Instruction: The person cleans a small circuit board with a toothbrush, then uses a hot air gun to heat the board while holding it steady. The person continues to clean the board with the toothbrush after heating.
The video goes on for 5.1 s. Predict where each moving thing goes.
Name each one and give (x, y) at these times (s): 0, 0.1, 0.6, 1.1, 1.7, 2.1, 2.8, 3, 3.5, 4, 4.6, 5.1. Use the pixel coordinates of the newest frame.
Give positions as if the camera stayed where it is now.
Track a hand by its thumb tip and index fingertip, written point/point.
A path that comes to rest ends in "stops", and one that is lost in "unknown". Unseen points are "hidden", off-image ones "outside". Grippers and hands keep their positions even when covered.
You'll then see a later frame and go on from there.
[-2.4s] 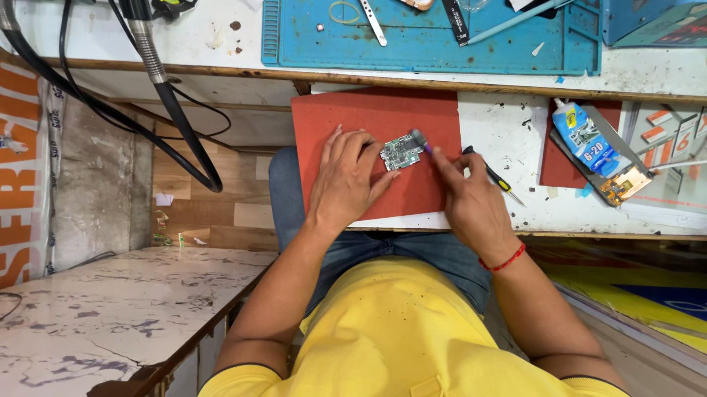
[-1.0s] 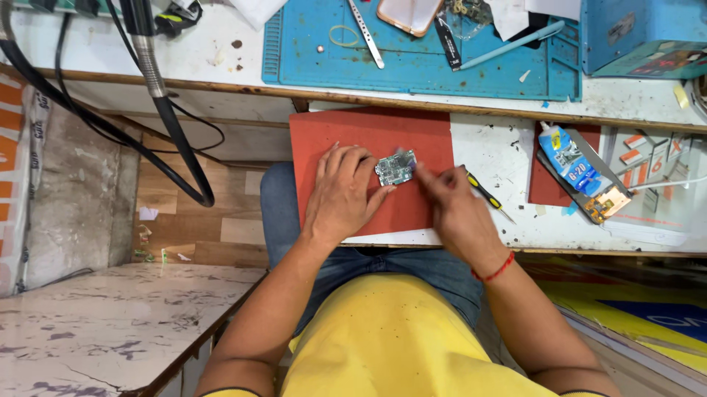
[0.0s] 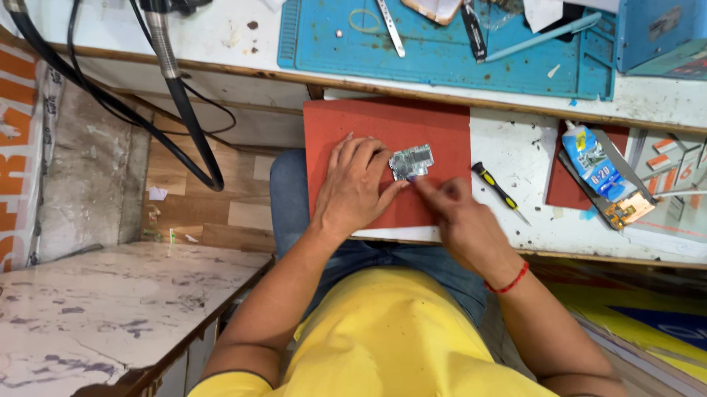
small green circuit board: (411, 162) (408, 164) (413, 166) (406, 159) (408, 153) (419, 144) (442, 135) (440, 133) (440, 129) (441, 123) stops
purple and teal toothbrush: (412, 178) (411, 178) (427, 176) (429, 155) (413, 166) (441, 139) (462, 138) (462, 134) (461, 121) (459, 123) (448, 132) (454, 127)
left hand: (403, 185)/(388, 152) (403, 189)/(388, 155) (406, 192)/(390, 157) (400, 184)/(383, 149) (402, 178)/(384, 140) (412, 170)/(396, 134) (436, 159)/(419, 123) (437, 160)/(419, 121) (437, 153)/(418, 116) (435, 148)/(421, 109) stops
right hand: (449, 204)/(427, 170) (445, 210)/(422, 176) (452, 208)/(432, 174) (454, 204)/(428, 163) (454, 203)/(428, 162) (465, 185)/(440, 145) (480, 180)/(463, 140) (480, 183)/(461, 142) (478, 167)/(459, 129) (471, 159)/(457, 124) (482, 166)/(458, 128) (484, 165)/(462, 129)

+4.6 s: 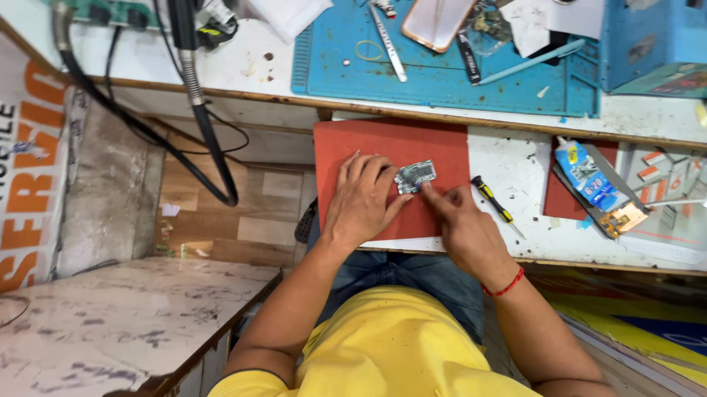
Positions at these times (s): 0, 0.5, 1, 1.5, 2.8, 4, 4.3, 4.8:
small green circuit board: (415, 176) (413, 178) (412, 177) (413, 177) (407, 172) stops
purple and teal toothbrush: (421, 184) (426, 180) (429, 171) (434, 169) (409, 187) (413, 187) (419, 160) (420, 167)
left hand: (409, 199)/(396, 168) (409, 199)/(395, 167) (409, 197)/(391, 166) (410, 198)/(392, 169) (399, 190)/(386, 162) (397, 197)/(383, 166) stops
right hand: (450, 213)/(428, 181) (452, 212)/(432, 182) (455, 215)/(431, 178) (455, 214)/(430, 178) (447, 219)/(421, 182) (439, 220)/(421, 185) (439, 207)/(415, 173) (442, 208)/(421, 174)

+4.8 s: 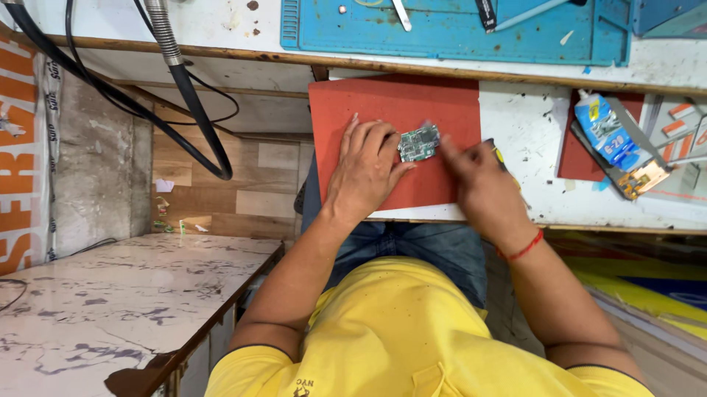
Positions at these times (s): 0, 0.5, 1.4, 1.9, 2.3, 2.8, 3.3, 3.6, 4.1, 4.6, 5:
small green circuit board: (419, 143) (419, 144) (414, 139) (412, 138) (412, 144) (411, 145) (407, 144) (406, 144) (390, 142) stops
purple and teal toothbrush: (437, 137) (432, 143) (422, 136) (431, 123) (411, 154) (435, 136) (433, 135) (430, 134) (417, 148) (390, 153) (384, 139)
left hand: (411, 168)/(400, 135) (413, 166)/(398, 134) (407, 162)/(392, 129) (408, 160)/(391, 129) (404, 168)/(390, 136) (406, 165)/(394, 138) (404, 165)/(388, 133) (398, 163)/(381, 138) (394, 166)/(377, 135) (383, 162)/(366, 133) (379, 166)/(368, 135)
right hand: (461, 180)/(439, 144) (462, 179)/(439, 143) (452, 177)/(426, 140) (451, 168)/(429, 135) (442, 184)/(419, 152) (456, 178)/(434, 142) (451, 178)/(429, 141) (449, 168)/(436, 137) (440, 185)/(423, 152) (430, 183)/(401, 149) (416, 182)/(393, 147)

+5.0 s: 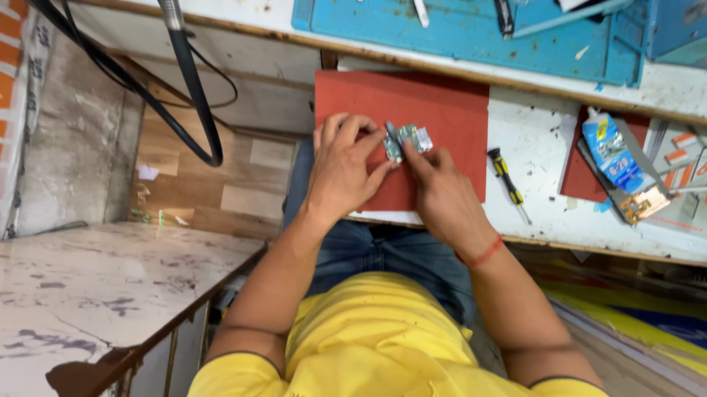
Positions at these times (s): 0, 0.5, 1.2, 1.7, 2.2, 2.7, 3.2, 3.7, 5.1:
small green circuit board: (409, 142) (404, 141) (406, 140) (408, 138) (411, 130) (413, 114) (413, 123) (416, 119) (414, 117)
purple and teal toothbrush: (400, 140) (413, 156) (440, 144) (452, 139) (441, 117) (454, 133) (431, 133) (419, 145) (428, 125)
left hand: (392, 168)/(385, 134) (394, 171)/(382, 134) (396, 161)/(388, 133) (395, 134)/(384, 110) (403, 151)/(392, 117) stops
right hand: (429, 189)/(409, 150) (437, 183)/(417, 148) (447, 168)/(445, 140) (463, 175)/(457, 141) (464, 157)/(447, 119) (472, 163)/(460, 130) (460, 167)/(435, 131) (465, 176)/(435, 133) (462, 168)/(434, 128)

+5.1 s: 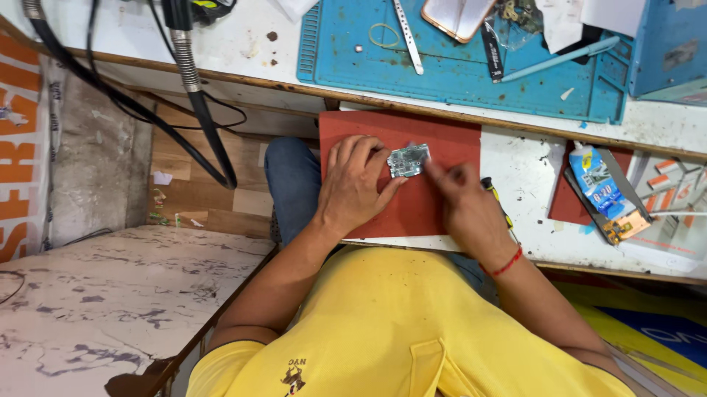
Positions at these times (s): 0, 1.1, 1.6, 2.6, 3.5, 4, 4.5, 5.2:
purple and teal toothbrush: (423, 159) (414, 168) (449, 162) (519, 177) stops
black hot air gun with hose: (177, 15) (177, 15) (177, 15) (393, 166) (340, 186) (357, 204) (362, 201) (347, 201)
left hand: (401, 182)/(387, 152) (399, 185)/(387, 152) (377, 157)/(353, 127) (366, 209)/(343, 160) (381, 183)/(374, 163) (388, 195)/(380, 178) (391, 196)/(382, 176) (393, 203)/(377, 183)
right hand: (454, 198)/(428, 162) (444, 206)/(418, 170) (463, 186)/(459, 156) (426, 180)/(454, 143) (449, 180)/(452, 151) (445, 176)/(445, 153) (444, 174)/(432, 144) (438, 171)/(434, 144)

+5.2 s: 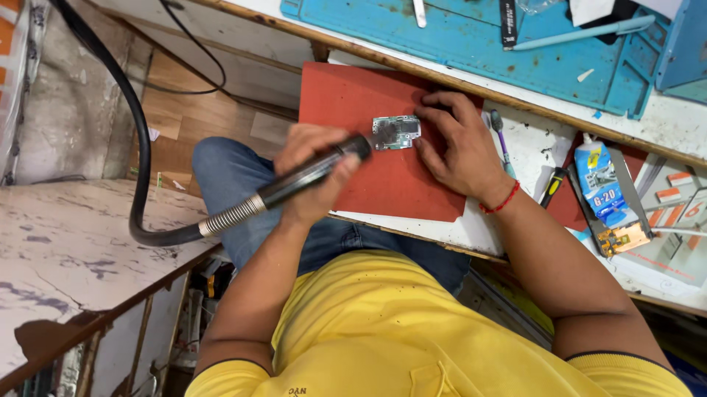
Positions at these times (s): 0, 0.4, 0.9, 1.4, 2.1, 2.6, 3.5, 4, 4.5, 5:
black hot air gun with hose: (320, 169) (337, 175) (326, 170) (321, 168) (317, 172) (322, 171) (328, 180) (329, 179) (323, 178) (327, 163)

